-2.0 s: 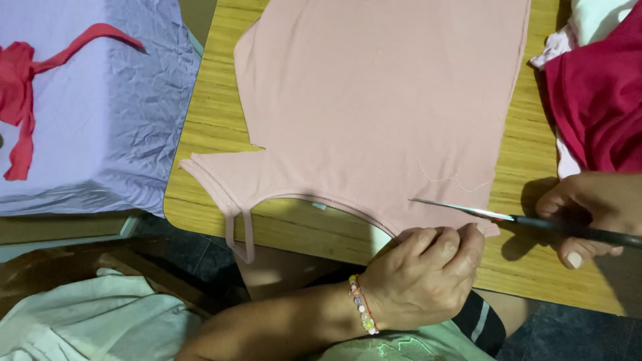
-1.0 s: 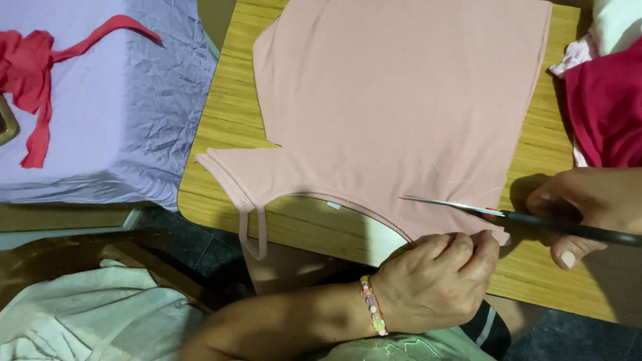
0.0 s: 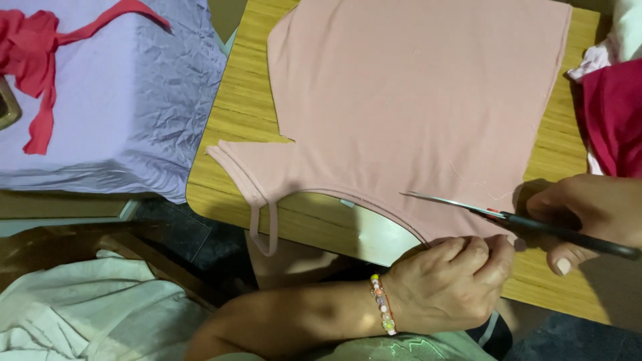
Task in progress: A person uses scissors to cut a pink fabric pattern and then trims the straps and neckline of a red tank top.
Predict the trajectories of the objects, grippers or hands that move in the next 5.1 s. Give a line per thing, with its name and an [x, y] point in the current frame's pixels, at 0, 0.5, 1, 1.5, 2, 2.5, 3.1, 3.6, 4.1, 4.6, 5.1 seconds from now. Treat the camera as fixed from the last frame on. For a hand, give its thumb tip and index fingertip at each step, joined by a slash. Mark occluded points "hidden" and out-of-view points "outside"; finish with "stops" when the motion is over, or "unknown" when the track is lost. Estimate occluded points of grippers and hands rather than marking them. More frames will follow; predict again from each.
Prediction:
black and red scissors: [497, 215] [495, 215] [484, 208] [469, 208] [458, 206] [447, 201] [432, 197] [421, 193] [409, 190] [419, 188] [405, 189]
dusty pink fabric panel: [414, 92] [413, 94] [408, 89] [403, 90] [399, 91] [400, 89] [399, 87] [401, 84] [398, 85] [384, 85] [382, 89]
pink neckline strip with straps: [365, 193] [364, 194] [362, 192] [360, 194] [359, 199] [361, 198] [360, 199] [364, 197] [363, 197] [354, 195] [347, 193]
left hand: [504, 271]/[496, 254] [496, 273]/[500, 250] [497, 277]/[505, 247] [489, 280]/[501, 257] [487, 287]/[493, 264] [494, 284]/[503, 252] [494, 281]/[493, 257] [495, 283]/[498, 266] [495, 281]/[495, 262] [417, 291]/[417, 240] [379, 274]/[356, 204]
right hand: [546, 271]/[564, 237] [541, 271]/[555, 246] [523, 264]/[548, 239] [508, 259]/[519, 236] [494, 253]/[514, 232] [483, 249]/[505, 228] [462, 247]/[488, 222] [457, 238]/[478, 221] [438, 237]/[435, 216] [454, 235]/[459, 215] [437, 239]/[445, 221]

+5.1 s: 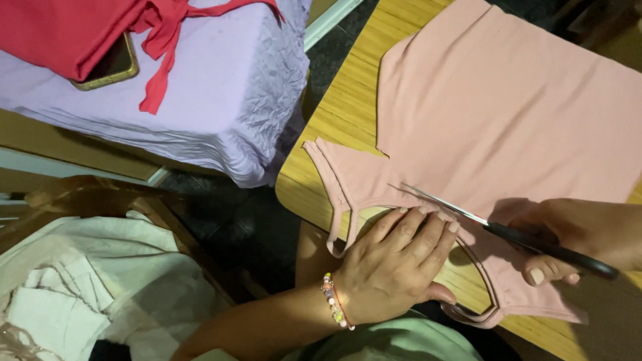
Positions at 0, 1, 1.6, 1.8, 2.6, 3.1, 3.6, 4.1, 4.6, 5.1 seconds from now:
black and red scissors: [483, 222] [469, 217] [460, 208] [453, 199] [438, 195] [426, 193] [411, 183] [397, 173] [389, 171] [404, 177]
dusty pink fabric panel: [512, 122] [508, 124] [492, 117] [491, 114] [484, 116] [480, 115] [479, 112] [479, 111] [487, 116] [502, 120]
pink neckline strip with straps: [441, 213] [441, 217] [439, 212] [439, 211] [435, 214] [432, 213] [379, 195] [377, 193] [371, 184] [383, 181]
left hand: [462, 300]/[453, 226] [457, 303]/[447, 231] [458, 298]/[447, 227] [461, 299]/[444, 233] [457, 304]/[448, 229] [456, 306]/[449, 228] [460, 303]/[445, 229] [458, 307]/[438, 235] [439, 278]/[432, 257] [354, 168]/[353, 150]
right hand: [516, 280]/[516, 263] [494, 269]/[525, 256] [486, 256]/[506, 244] [478, 252]/[471, 228] [461, 240]/[476, 233] [449, 241]/[458, 221] [438, 231]/[454, 214] [417, 219]/[447, 213] [407, 216]/[429, 212] [413, 235]/[412, 209]

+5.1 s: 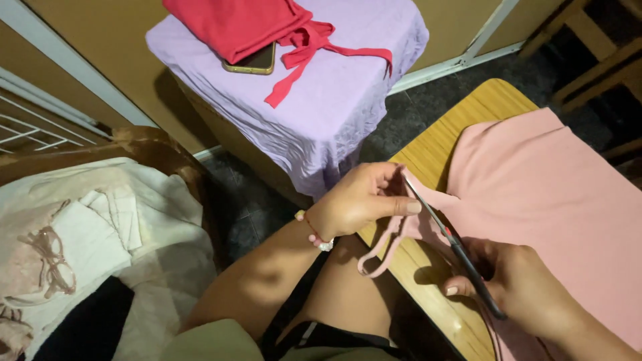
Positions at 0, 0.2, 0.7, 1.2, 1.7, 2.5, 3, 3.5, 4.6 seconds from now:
black and red scissors: [447, 234] [447, 233] [445, 233] [434, 226] [538, 204] outside [605, 357] [575, 331] outside
dusty pink fabric panel: [554, 216] [557, 215] [556, 214] [552, 216] [565, 208] [565, 208] [582, 237] [577, 239] [621, 256]
pink neckline strip with straps: [426, 231] [427, 229] [425, 228] [416, 228] [425, 269] [575, 330] outside stops
left hand: [417, 207]/[419, 193] [418, 198]/[415, 196] [417, 204]/[416, 202] [420, 214]/[414, 218] [355, 164]/[363, 155] outside [423, 198]/[420, 199] [427, 214]/[464, 194] [523, 208]/[548, 197]
right hand: [440, 286]/[444, 265] [440, 286]/[445, 262] [432, 292]/[448, 251] [424, 285]/[446, 264] [517, 253]/[505, 267] [568, 351]/[549, 289] outside/[640, 353] outside/[610, 344] outside

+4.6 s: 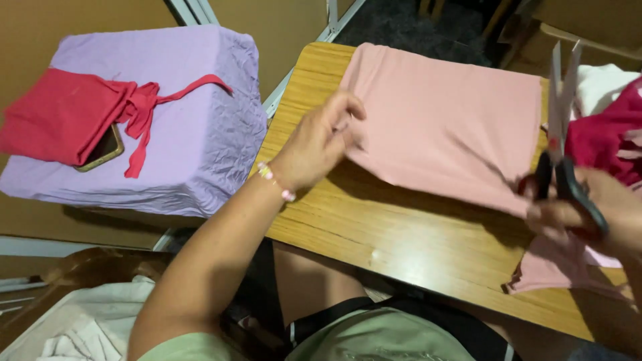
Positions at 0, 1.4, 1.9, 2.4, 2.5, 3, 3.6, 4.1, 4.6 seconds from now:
black and red scissors: [556, 148] [455, 185] [482, 161] [630, 177] [614, 171] [623, 186] stops
dusty pink fabric panel: [446, 125] [408, 179] [407, 174] [410, 166] [404, 164] [401, 167] [415, 160] [452, 8] [408, 157]
left hand: [354, 136]/[361, 118] [318, 172]/[313, 150] [307, 184]/[292, 170] [317, 155]/[290, 150] [314, 149]/[292, 149] [324, 140]/[324, 113] [255, 102]/[256, 27] [281, 48]/outside [295, 190]/[280, 186]
right hand: [529, 215]/[525, 198] [476, 206]/[484, 173] [489, 203]/[495, 174] outside [641, 217]/outside [486, 181]/[498, 188] [601, 165]/[594, 136] [631, 72]/outside [506, 223]/[504, 223]

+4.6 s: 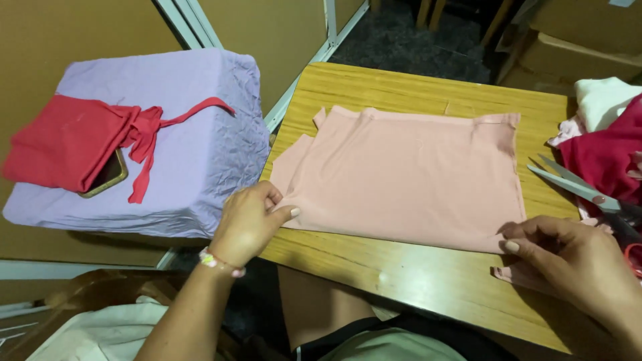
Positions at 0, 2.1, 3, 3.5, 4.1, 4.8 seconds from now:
dusty pink fabric panel: [406, 178] [460, 136] [419, 304] [150, 43] hidden hidden
pink neckline strip with straps: [532, 276] [532, 276] [532, 276] [532, 276] [532, 276] outside
left hand: [295, 212]/[280, 208] [255, 60]/[252, 72] [478, 152]/[470, 155] [67, 58]/[65, 53] [89, 183]/[104, 184] [571, 204]/[632, 159]

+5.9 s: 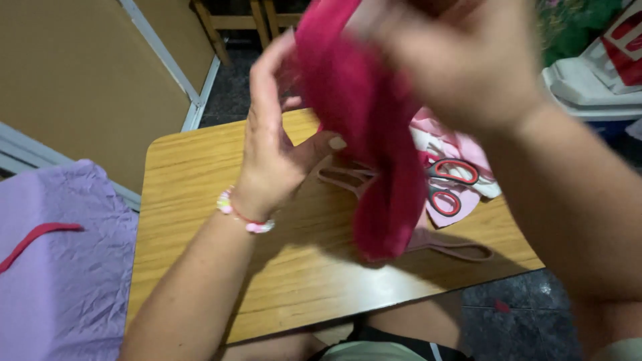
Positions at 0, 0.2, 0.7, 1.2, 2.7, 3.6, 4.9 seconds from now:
black and red scissors: [429, 175] [429, 175] [429, 175] [429, 175] hidden [333, 151] [379, 239]
red tank top: [366, 120] [329, 169] [343, 107] [306, 239] [317, 235] [316, 228] [310, 227]
left hand: [338, 132]/[304, 63] [273, 151]/[299, 130] [242, 206]/[205, 194] [146, 162]/[170, 137] [259, 207]/[249, 206] [295, 210]/[292, 199] [291, 211]/[288, 203]
right hand: [394, 19]/[389, 39] [288, 116]/[281, 66] [402, 6]/[406, 17] outside unknown

